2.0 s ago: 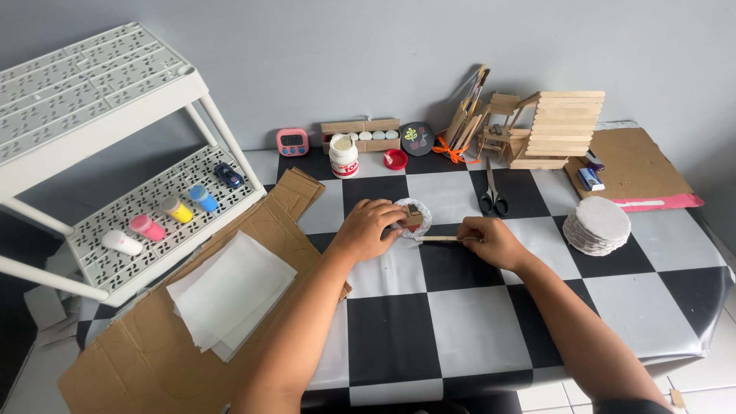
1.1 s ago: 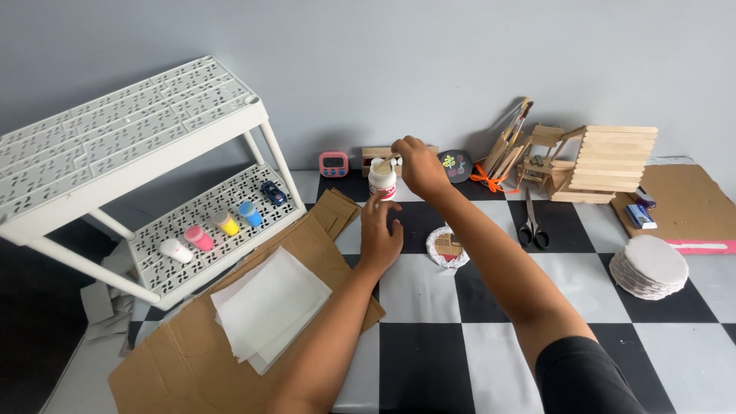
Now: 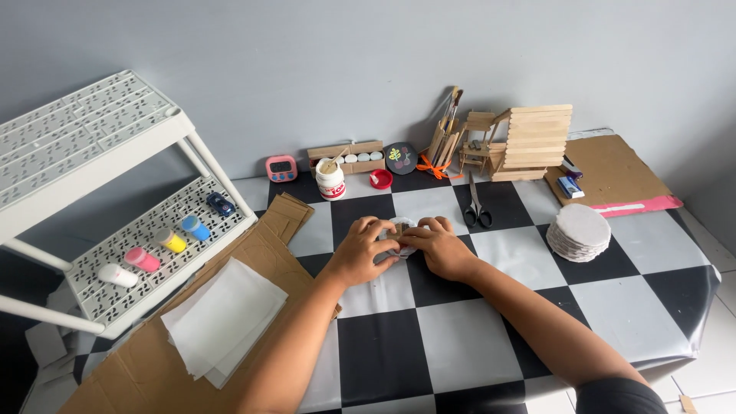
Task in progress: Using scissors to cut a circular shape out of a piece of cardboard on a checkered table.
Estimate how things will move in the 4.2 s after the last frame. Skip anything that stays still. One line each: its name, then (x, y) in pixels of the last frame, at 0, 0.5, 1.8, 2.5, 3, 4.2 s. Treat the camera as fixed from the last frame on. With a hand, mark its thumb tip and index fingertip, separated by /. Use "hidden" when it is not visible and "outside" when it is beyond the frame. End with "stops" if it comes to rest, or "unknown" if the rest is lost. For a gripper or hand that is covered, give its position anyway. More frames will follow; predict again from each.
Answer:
left hand: (395, 257)/(395, 250) (392, 253)/(386, 250) (393, 248)/(377, 211) (390, 245)/(381, 223) (388, 249)/(379, 221) (382, 233)/(372, 208)
right hand: (420, 242)/(403, 243) (421, 242)/(404, 248) (424, 251)/(401, 253) (434, 230)/(420, 228) (426, 235)/(423, 226) (422, 234)/(422, 222)

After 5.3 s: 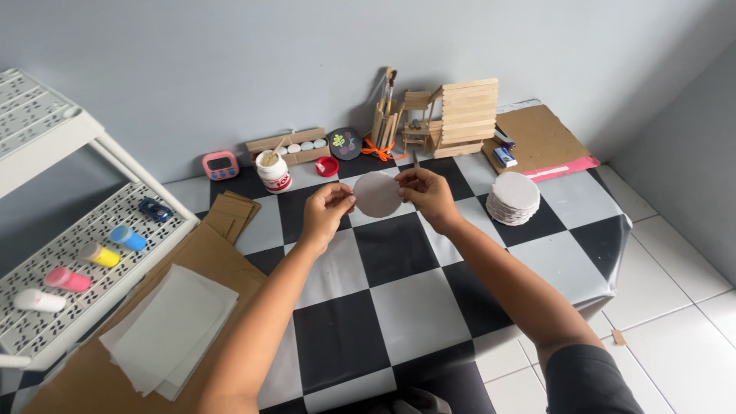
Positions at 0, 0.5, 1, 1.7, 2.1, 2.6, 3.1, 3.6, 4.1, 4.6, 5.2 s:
white paper-covered cardboard disc: (377, 194) (526, 183) (534, 184) (548, 182) (541, 183) (501, 218) stops
large cardboard sheet with traced circles: (144, 343) (144, 343) (144, 343) (144, 343) (144, 343) (144, 343) (144, 343) (144, 343) (213, 317) (299, 311) (331, 293)
white paper sheets: (170, 329) (170, 329) (170, 329) (170, 329) (170, 329) (170, 329) (170, 329) (241, 283) (262, 262) (162, 309) (115, 347)
left hand: (355, 198)/(352, 190) (487, 189)/(486, 179) (496, 190)/(500, 186) (512, 169)/(509, 168) (508, 185)/(504, 171) (485, 168)/(471, 153) (249, 196)/(229, 167) (214, 281)/(199, 262) (239, 259)/(228, 241) (150, 309)/(137, 286) (196, 265)/(177, 257)
right hand: (398, 191)/(396, 179) (531, 183)/(530, 172) (534, 191)/(533, 182) (548, 183)/(537, 176) (543, 186)/(535, 172) (545, 183)/(548, 163) (358, 208)/(347, 192) (292, 239)/(290, 227) (320, 219)/(312, 195) (378, 197)/(359, 176) (395, 194)/(380, 175)

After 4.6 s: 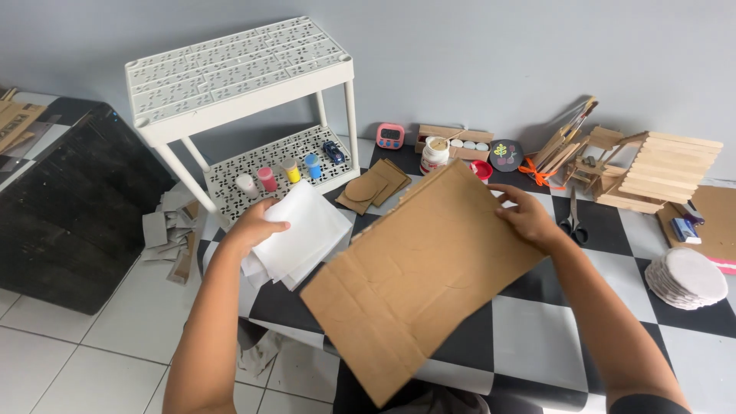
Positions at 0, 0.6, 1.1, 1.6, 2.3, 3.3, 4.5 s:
large cardboard sheet with traced circles: (419, 276) (439, 277) (441, 278) (439, 279) (431, 285) (439, 281) (439, 281)
white paper sheets: (299, 233) (266, 246) (266, 246) (266, 246) (266, 246) (266, 246) (234, 223)
bunch of small cardboard pieces: (374, 186) (374, 186) (382, 181) (386, 182) (410, 187) (393, 210) (342, 205)
left hand: (292, 229)/(285, 209) (329, 210)/(316, 198) (373, 190)/(357, 181) (373, 202)/(360, 174) (398, 204)/(389, 184) (385, 229)/(372, 195) (217, 237)/(198, 224)
right hand: (501, 210)/(489, 186) (516, 214)/(507, 192) (519, 217)/(509, 197) (518, 218)/(508, 197) (499, 219)/(492, 200) (407, 220)/(421, 185) (359, 207)/(375, 188)

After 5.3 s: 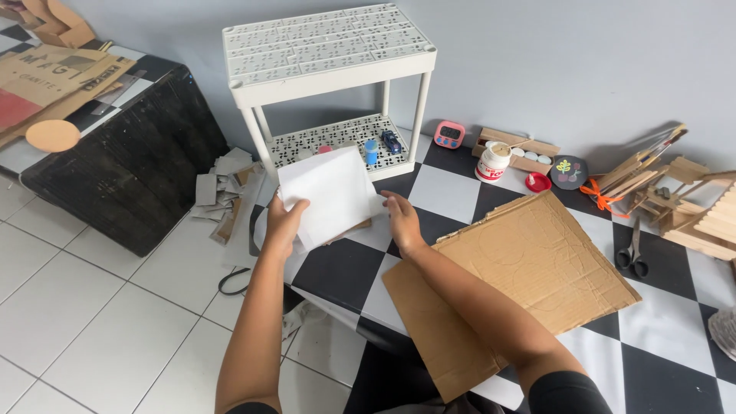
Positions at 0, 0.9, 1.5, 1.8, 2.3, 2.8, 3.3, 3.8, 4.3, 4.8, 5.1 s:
large cardboard sheet with traced circles: (503, 287) (503, 287) (503, 287) (503, 287) (503, 287) (503, 287) (503, 287) (503, 287) (498, 278) (513, 267) (505, 255)
white paper sheets: (329, 195) (350, 209) (325, 212) stops
bunch of small cardboard pieces: (357, 227) (365, 209) (370, 198) stops
black-handled scissors: (634, 250) (634, 250) (634, 250) (634, 250) (634, 250) (653, 241) (703, 225) stops
left hand: (312, 200)/(287, 184) (326, 213)/(314, 191) (304, 209)/(307, 210) (386, 199)/(387, 205) (474, 202)/(472, 207) (469, 201)/(465, 208) (479, 207)/(476, 212) (482, 206)/(483, 204) (469, 196)/(458, 211) (477, 218)/(481, 212) (465, 205)/(472, 198)
right hand: (393, 197)/(383, 193) (382, 208)/(382, 181) (390, 197)/(387, 178) (477, 208)/(469, 193) (632, 247)/(624, 245) (635, 267)/(635, 257) (614, 253)/(614, 247) (605, 251)/(604, 245) (601, 252)/(598, 246) (644, 246)/(632, 237) (645, 264)/(645, 263)

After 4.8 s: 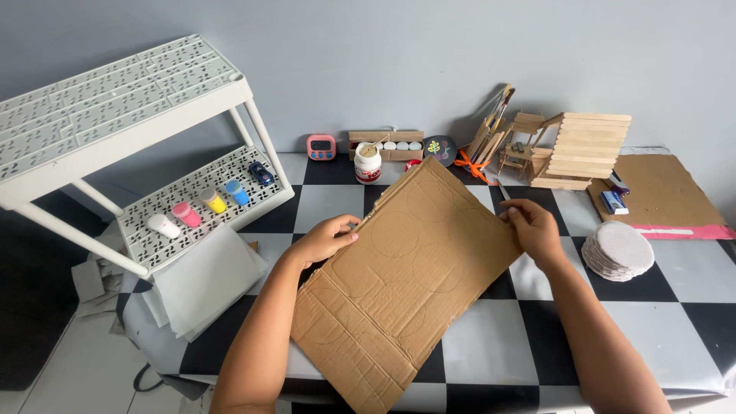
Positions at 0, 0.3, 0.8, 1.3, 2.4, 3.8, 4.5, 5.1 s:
large cardboard sheet with traced circles: (400, 276) (396, 262) (394, 263) (395, 221) (384, 195) (380, 201) (386, 199) (388, 201)
black-handled scissors: (507, 199) (507, 199) (517, 217) (496, 222) (488, 236) (446, 276) stops
left hand: (358, 236)/(364, 226) (345, 225)/(353, 215) (343, 223)/(351, 211) (327, 202)/(332, 193) (319, 192)/(323, 178) (315, 197)/(320, 185) (320, 198)/(324, 185) (321, 199)/(324, 188)
right hand: (512, 210)/(502, 204) (521, 225)/(522, 223) (522, 231)/(529, 216) (512, 244)/(507, 224) (500, 257)/(485, 240) (482, 297)/(459, 275) (477, 299)/(457, 282) (477, 295)/(465, 287)

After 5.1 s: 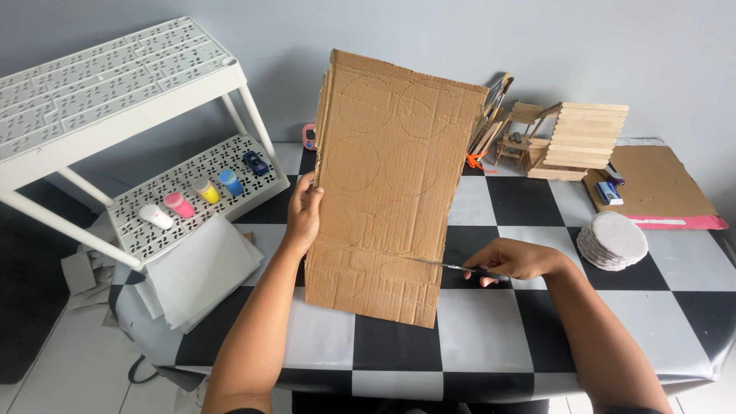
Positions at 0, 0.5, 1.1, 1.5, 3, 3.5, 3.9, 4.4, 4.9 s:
large cardboard sheet with traced circles: (388, 192) (393, 194) (390, 192) (386, 189) (388, 195) (398, 199) (398, 198) (405, 201) (411, 202)
black-handled scissors: (455, 267) (455, 276) (447, 271) (444, 266) (438, 273) (446, 277) (440, 277) (446, 281) (440, 281)
left hand: (320, 190)/(323, 178) (322, 190)/(326, 177) (320, 191)/(323, 176) (316, 190)/(318, 175) (318, 192)/(319, 177) (328, 194)/(330, 179) (326, 194)/(328, 180) (334, 196)/(338, 181) (337, 199)/(342, 187)
right hand: (478, 285)/(465, 278) (473, 297)/(456, 286) (466, 297)/(451, 274) (463, 291)/(454, 261) (458, 291)/(448, 285) (458, 297)/(448, 288) (456, 293)/(449, 289) (458, 293)/(468, 292) (448, 299)/(469, 298)

